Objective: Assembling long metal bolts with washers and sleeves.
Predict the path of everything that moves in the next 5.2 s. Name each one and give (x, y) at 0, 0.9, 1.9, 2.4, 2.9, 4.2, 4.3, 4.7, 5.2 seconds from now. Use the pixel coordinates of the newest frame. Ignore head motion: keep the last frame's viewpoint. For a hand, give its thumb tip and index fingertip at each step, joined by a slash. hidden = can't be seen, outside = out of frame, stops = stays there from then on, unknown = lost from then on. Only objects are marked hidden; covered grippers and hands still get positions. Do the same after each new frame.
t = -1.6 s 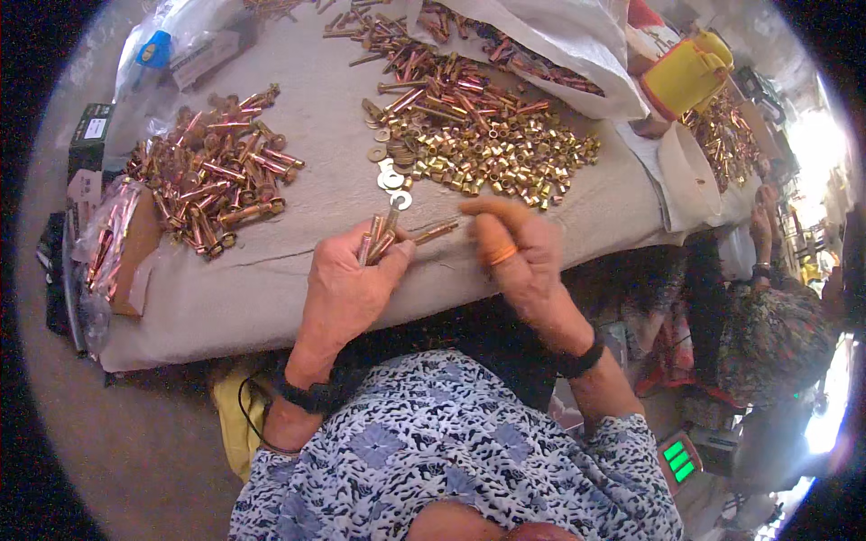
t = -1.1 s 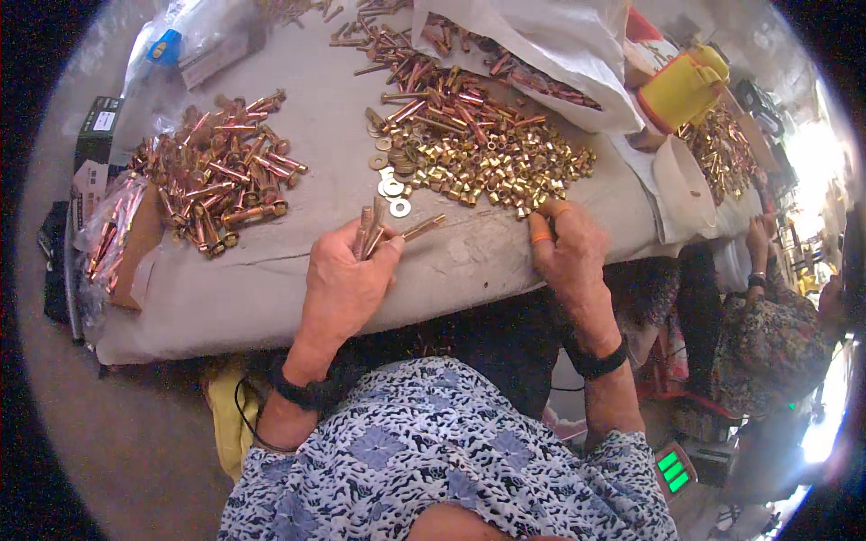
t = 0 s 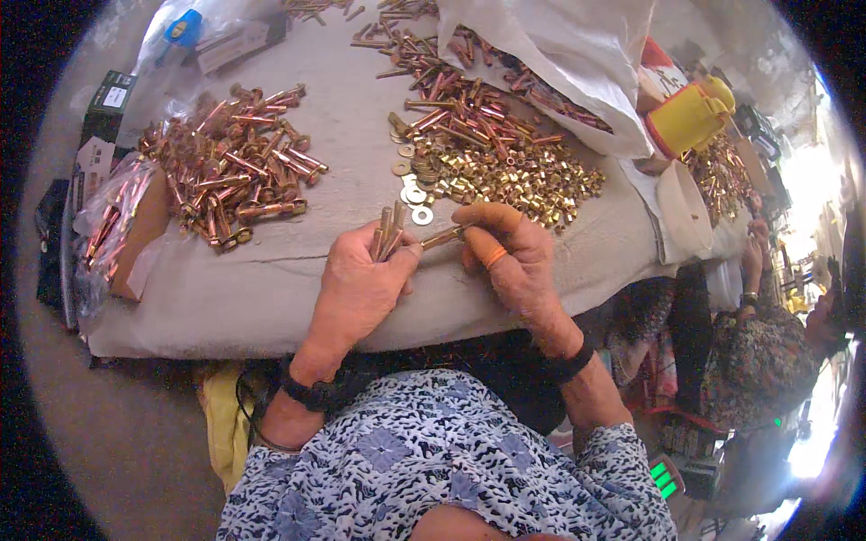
bunch of long metal bolts: (388, 234) (382, 236) (375, 229) (383, 229) (373, 226) stops
small brass nut: (461, 231) hidden (456, 222) (460, 225) (452, 218) hidden hidden (453, 216) (455, 217)
right hand: (472, 233)/(459, 217) (464, 230)/(458, 222) (465, 232)/(452, 215) (466, 229)/(456, 216) (465, 211)/(450, 195) (456, 215)/(458, 209) (460, 212)/(461, 209) stops

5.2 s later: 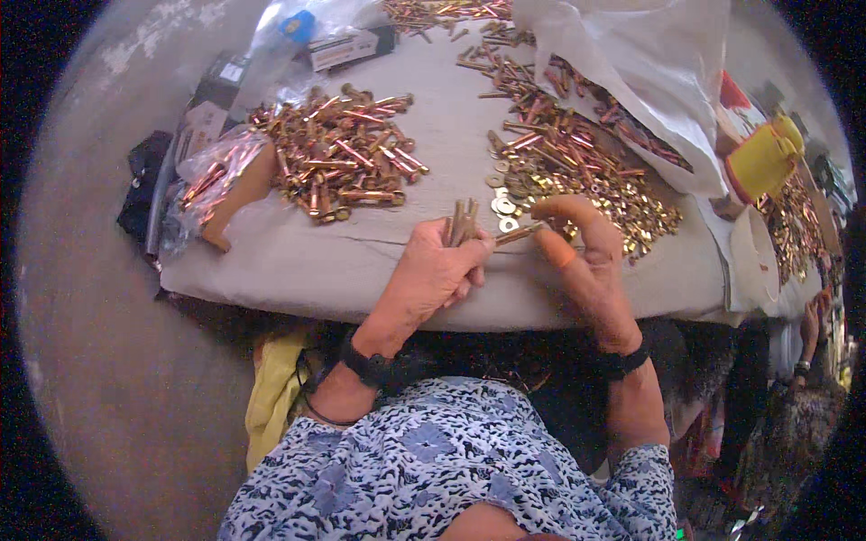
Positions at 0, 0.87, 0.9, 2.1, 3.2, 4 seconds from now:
bunch of long metal bolts: (461, 225) (462, 230) (461, 230) (442, 220) (452, 224) (449, 223)
long metal bolt: hidden hidden hidden (493, 252) (498, 219) (506, 223)
flat metal washer: (509, 225) (509, 225) (509, 225) hidden (492, 231) (491, 232)
right hand: (541, 229)/(547, 223) (543, 237)/(547, 231) (544, 236)/(550, 230) (516, 236)/(529, 236) (569, 187)/(576, 166) (570, 199)/(568, 185)

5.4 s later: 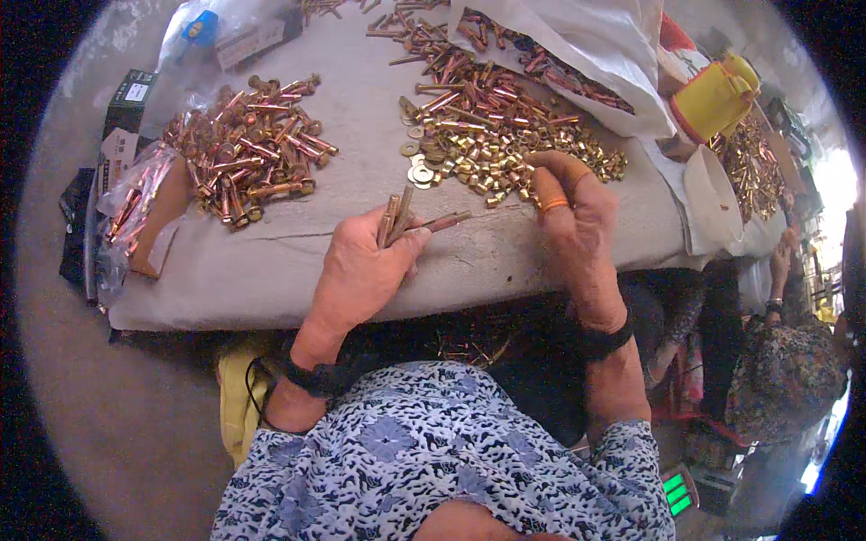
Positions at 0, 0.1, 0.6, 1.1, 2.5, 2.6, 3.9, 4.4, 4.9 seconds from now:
small brass nut: (529, 165) (523, 164) (482, 188) (462, 204) (467, 217) (467, 217) (470, 215) (475, 223) (468, 215)
right hand: (535, 174)/(532, 158) (531, 176)/(528, 162) (489, 197)/(490, 182) (478, 217)/(464, 196) (473, 226)/(469, 207) (472, 227)/(469, 209) (474, 220)/(481, 219) (489, 215)/(498, 212) (488, 206)/(500, 214)

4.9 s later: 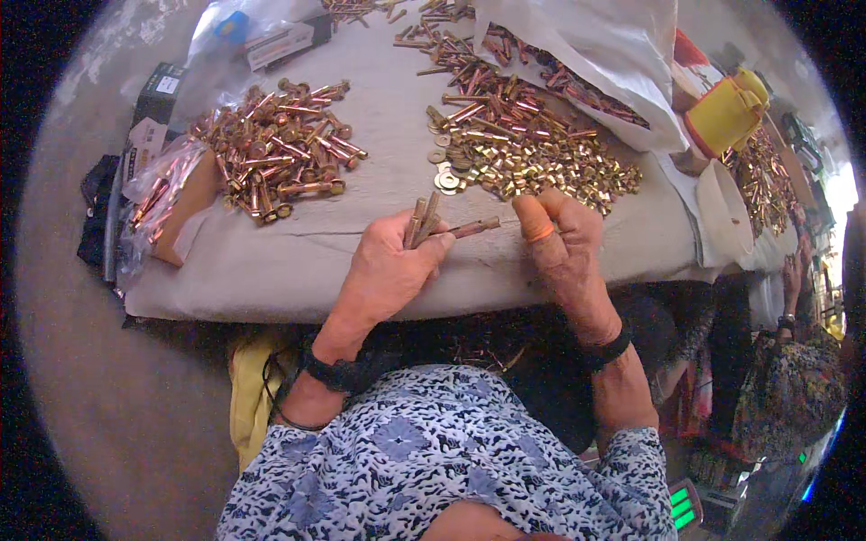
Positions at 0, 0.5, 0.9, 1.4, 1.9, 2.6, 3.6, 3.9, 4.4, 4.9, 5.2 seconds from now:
bunch of long metal bolts: (422, 222) (422, 220) (416, 218) (201, 121) (438, 221) (419, 212) (411, 214) (409, 215) (430, 228) stops
long metal bolt: hidden hidden hidden hidden (463, 216) (443, 208) (455, 197) (453, 197) (476, 220) (476, 221) (476, 228)
copper-colored metal sleeve: hidden hidden hidden hidden hidden hidden hidden hidden (510, 179) (508, 195) (480, 225)
flat metal washer: hidden hidden hidden hidden (456, 187) hidden (447, 215) (441, 216) (453, 233) (456, 234) hidden
left hand: (451, 240)/(446, 241) (450, 239)/(445, 237) (449, 241)/(445, 237) (243, 113)/(244, 115) (459, 240)/(457, 247) (444, 224)/(455, 225) (438, 221)/(435, 246) (437, 223)/(439, 235) (450, 241)/(447, 249) (452, 240)/(445, 256) (455, 240)/(460, 242)
right hand: (512, 213)/(523, 222) (504, 214)/(510, 215) (494, 218)/(509, 226) (464, 192)/(456, 168) (486, 194)/(481, 182) (498, 152)/(495, 121) (493, 193)/(483, 176) (494, 196)/(486, 176) (514, 183)/(514, 153) (506, 202)/(505, 180) (483, 226)/(482, 222)

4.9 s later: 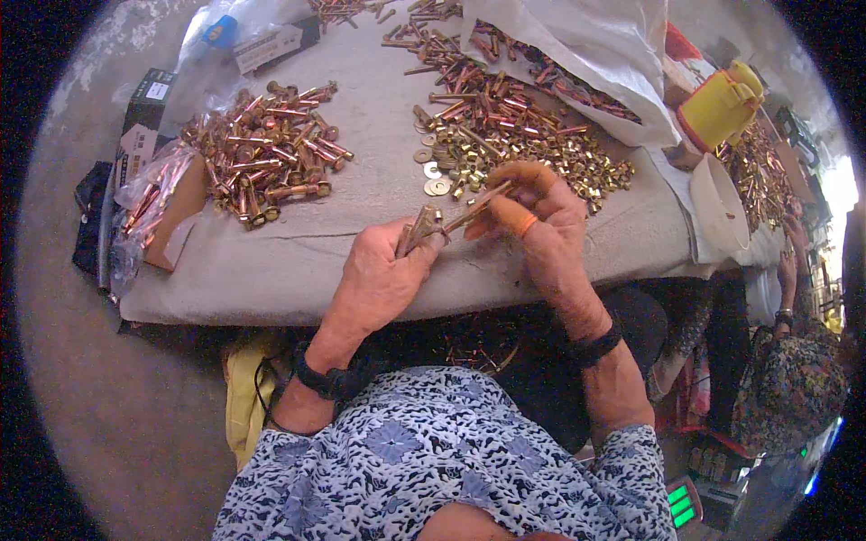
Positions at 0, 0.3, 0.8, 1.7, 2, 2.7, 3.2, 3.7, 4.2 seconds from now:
long metal bolt: (461, 220) (461, 228) (447, 214) (458, 231) (459, 232) (464, 238) (466, 229) (462, 228) (462, 235)
copper-colored metal sleeve: (492, 193) (465, 225) (447, 214) (457, 232) stops
left hand: (437, 240)/(431, 256) (440, 241)/(445, 242) (429, 231)/(430, 242) (438, 244)/(429, 258) (439, 246)/(432, 257) (441, 251)/(431, 259) (440, 247)/(431, 258) stops
right hand: (490, 201)/(489, 178) (468, 226)/(467, 222) (486, 237)/(494, 226) (489, 220)/(481, 207) (486, 224)/(486, 213) (484, 223)/(491, 225) (495, 212)/(501, 215) (487, 222)/(487, 205) (490, 227)/(497, 226)

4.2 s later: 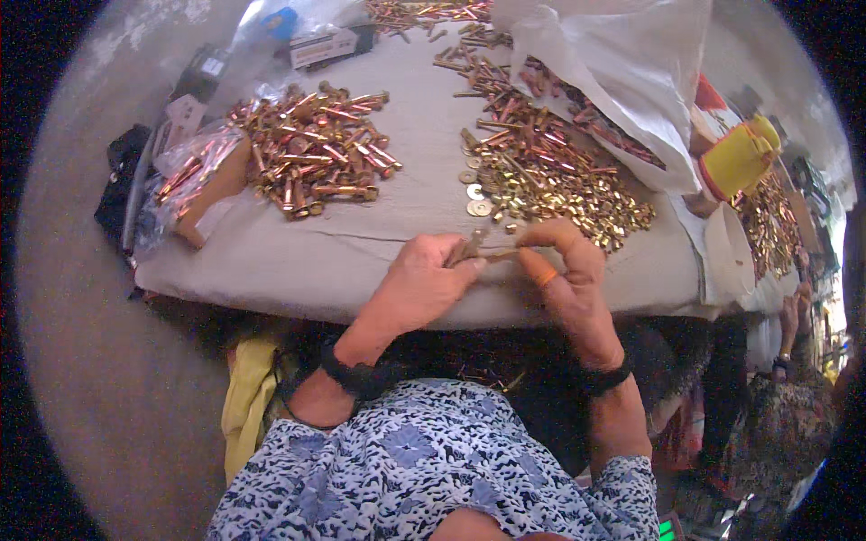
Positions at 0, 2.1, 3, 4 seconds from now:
bunch of long metal bolts: (464, 250) (440, 226) (435, 224) (447, 233)
left hand: (481, 265)/(471, 271) (464, 227)/(461, 246) (457, 232)/(456, 249) (468, 241)/(459, 258)
right hand: (527, 251)/(532, 251) (500, 218)/(501, 208) (506, 226)/(509, 193) (556, 199)/(554, 184)

